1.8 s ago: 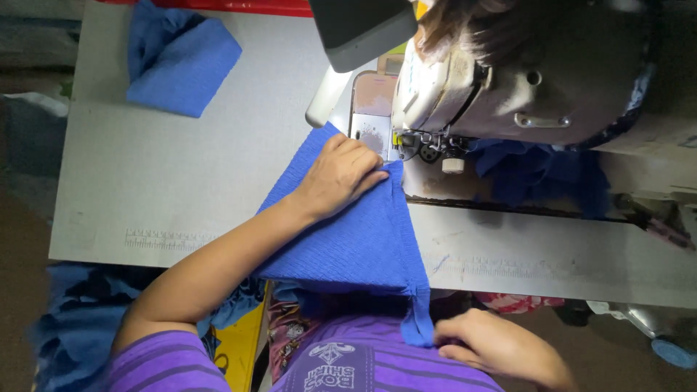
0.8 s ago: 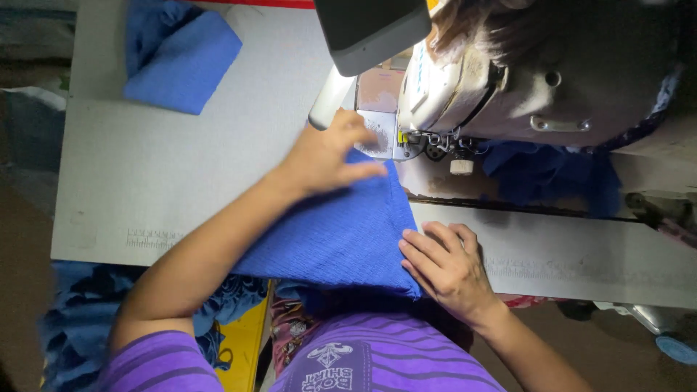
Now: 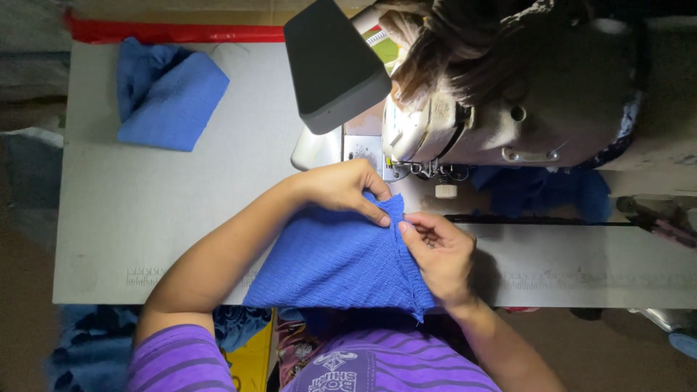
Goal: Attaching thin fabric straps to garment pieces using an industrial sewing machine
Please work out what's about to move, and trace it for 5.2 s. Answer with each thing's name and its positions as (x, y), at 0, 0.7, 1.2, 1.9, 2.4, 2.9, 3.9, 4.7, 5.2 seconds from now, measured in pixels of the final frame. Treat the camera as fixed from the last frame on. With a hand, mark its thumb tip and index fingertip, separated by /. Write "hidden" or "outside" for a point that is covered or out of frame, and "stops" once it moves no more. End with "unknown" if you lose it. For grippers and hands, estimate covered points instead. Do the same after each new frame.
blue fabric garment piece with straps: (338, 256) (332, 258) (336, 256) (338, 252) (333, 256) (337, 272) (328, 239) (294, 232) (292, 228)
left hand: (390, 227)/(395, 219) (392, 210)/(407, 203) (391, 206)/(407, 187) (388, 203)/(402, 191) (388, 201)/(389, 201) (377, 225)/(386, 197) (368, 105)/(366, 120) (397, 214)/(375, 214) (389, 214)/(380, 220)
right hand: (402, 225)/(408, 215) (390, 228)/(392, 221) (397, 215)/(396, 219) (396, 210)/(398, 208) (392, 217)/(390, 216) (383, 242)/(384, 213) (380, 211)/(383, 181) (399, 237)/(408, 237) (398, 227)/(410, 204)

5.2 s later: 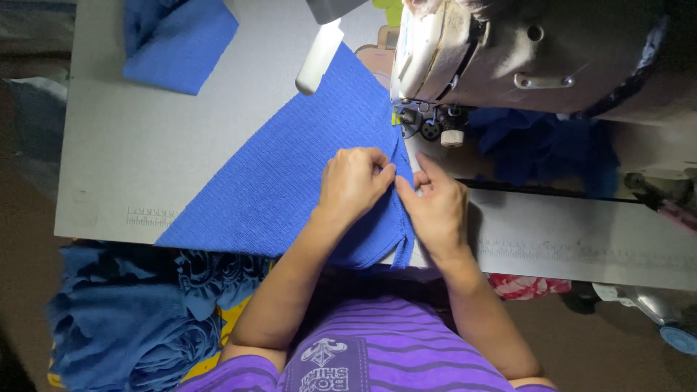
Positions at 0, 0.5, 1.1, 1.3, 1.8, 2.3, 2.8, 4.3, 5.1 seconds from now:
blue fabric garment piece with straps: (294, 174) (289, 173) (297, 169) (290, 165) (265, 165) (278, 162) (278, 163) (278, 152) (275, 152)
left hand: (393, 167)/(384, 174) (385, 168)/(388, 156) (392, 197)/(392, 184) (389, 178)/(393, 168) (345, 141)/(333, 118) (390, 220)/(382, 199) (397, 235)/(401, 210) (381, 216)/(371, 220) (381, 210)/(376, 233)
right hand: (401, 181)/(415, 159) (393, 193)/(393, 182) (412, 189)/(395, 165) (408, 186)/(390, 169) (406, 169)/(407, 159) (397, 210)/(396, 204) (399, 178)/(401, 180) (406, 230)/(410, 233) (413, 205)/(426, 202)

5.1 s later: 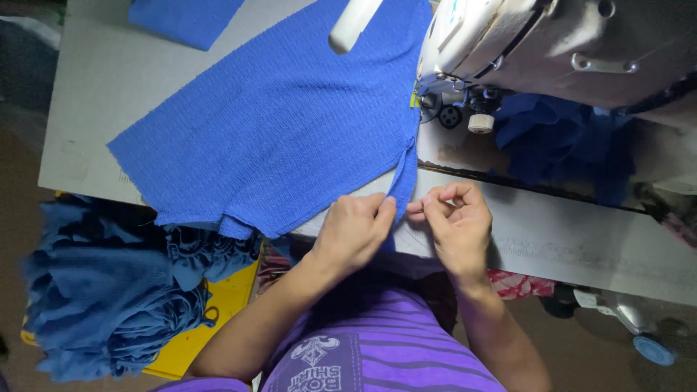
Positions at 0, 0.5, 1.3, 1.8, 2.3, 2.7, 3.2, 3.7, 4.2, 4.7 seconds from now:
blue fabric garment piece with straps: (289, 125) (288, 126) (284, 117) (286, 117) (287, 121) (284, 125) (286, 124) (284, 110) (284, 111) (282, 86)
left hand: (394, 198)/(385, 222) (414, 172)/(407, 155) (393, 180)/(400, 169) (414, 225)/(396, 220) (394, 248)/(392, 255) (397, 275)/(397, 272) (412, 181)/(414, 154) (412, 198)/(411, 166) (407, 142)/(413, 128) (410, 187)/(388, 174)
right hand: (426, 197)/(440, 195) (419, 197)/(421, 194) (422, 133)/(425, 159) (413, 185)/(417, 191) (403, 233)/(422, 228) (399, 250)/(414, 242) (409, 214)/(412, 208) (424, 154)/(426, 162) (419, 172)/(406, 152) (423, 159)/(429, 153)

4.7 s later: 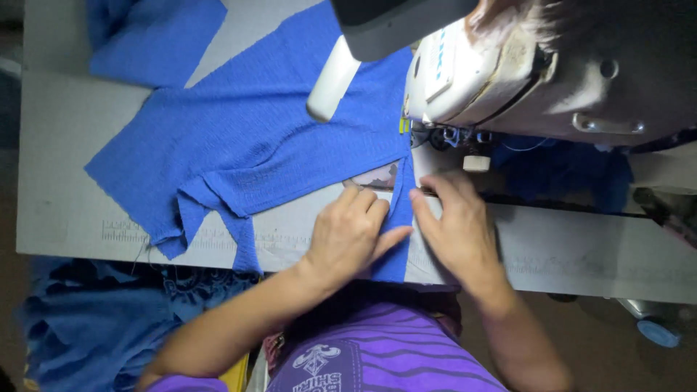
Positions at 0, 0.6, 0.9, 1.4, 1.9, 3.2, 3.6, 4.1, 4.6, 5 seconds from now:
left hand: (407, 222)/(382, 208) (406, 225)/(403, 220) (404, 231)/(407, 220) (400, 233)/(405, 220) (398, 183)/(402, 168) (404, 247)/(397, 234) (377, 229)/(364, 199) (401, 265)/(406, 249) (399, 270)/(399, 256) (391, 182)/(400, 167)
right hand: (417, 188)/(423, 178) (409, 166)/(409, 177) (411, 163)/(414, 166) (413, 178)/(412, 177) (413, 209)/(404, 186) (413, 227)/(412, 224) (410, 228)/(412, 230) (416, 233)/(415, 238) (403, 209)/(401, 201) (415, 212)/(400, 191)

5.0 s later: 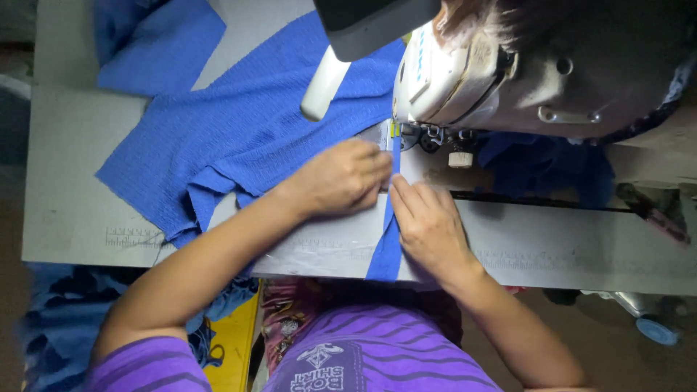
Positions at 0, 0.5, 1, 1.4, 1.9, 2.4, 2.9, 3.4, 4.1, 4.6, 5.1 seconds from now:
blue fabric garment piece with straps: (251, 120) (235, 101) (232, 109) (234, 110) (234, 110) (234, 108) (230, 97) (231, 102) stops
left hand: (381, 181)/(389, 167) (372, 166)/(374, 142) (380, 232)/(374, 240) (389, 250)/(393, 235) (389, 256)/(388, 244) (375, 187)/(393, 168) (374, 178)/(373, 148) (388, 244)/(380, 238) (386, 247)/(395, 233) (383, 185)/(397, 162) (373, 167)/(369, 176)
right hand: (404, 209)/(389, 189) (388, 205)/(403, 196) (395, 219)/(399, 214) (406, 194)/(405, 200) (388, 205)/(393, 202) (401, 199)/(390, 183) (388, 209)/(397, 202) (397, 228)/(401, 228) (392, 200)/(390, 198) (402, 197)/(386, 179) (397, 187)/(400, 191)

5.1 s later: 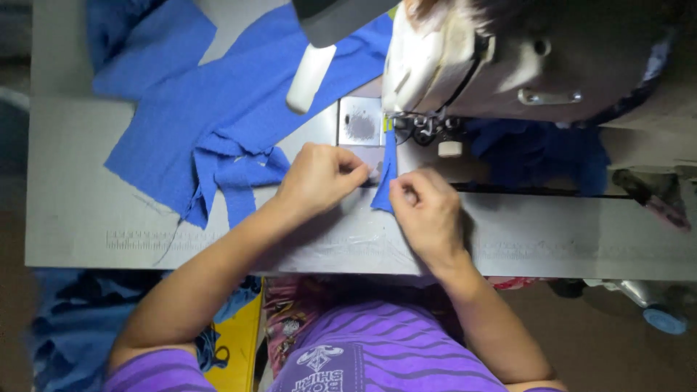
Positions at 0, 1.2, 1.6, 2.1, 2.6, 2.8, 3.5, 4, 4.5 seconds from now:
left hand: (368, 162)/(365, 171) (394, 172)/(383, 161) (394, 186)/(390, 170) (392, 191)/(394, 176) (395, 202)/(373, 181) (394, 212)/(376, 187) (378, 197)/(380, 185) (378, 178)/(392, 155) (365, 154)/(373, 145)
right hand: (393, 181)/(397, 185) (389, 181)/(391, 192) (397, 186)/(393, 193) (395, 199)/(398, 200) (399, 209)/(400, 205) (395, 212)/(394, 207) (386, 224)/(383, 216) (387, 200)/(385, 177) (378, 179)/(384, 168)

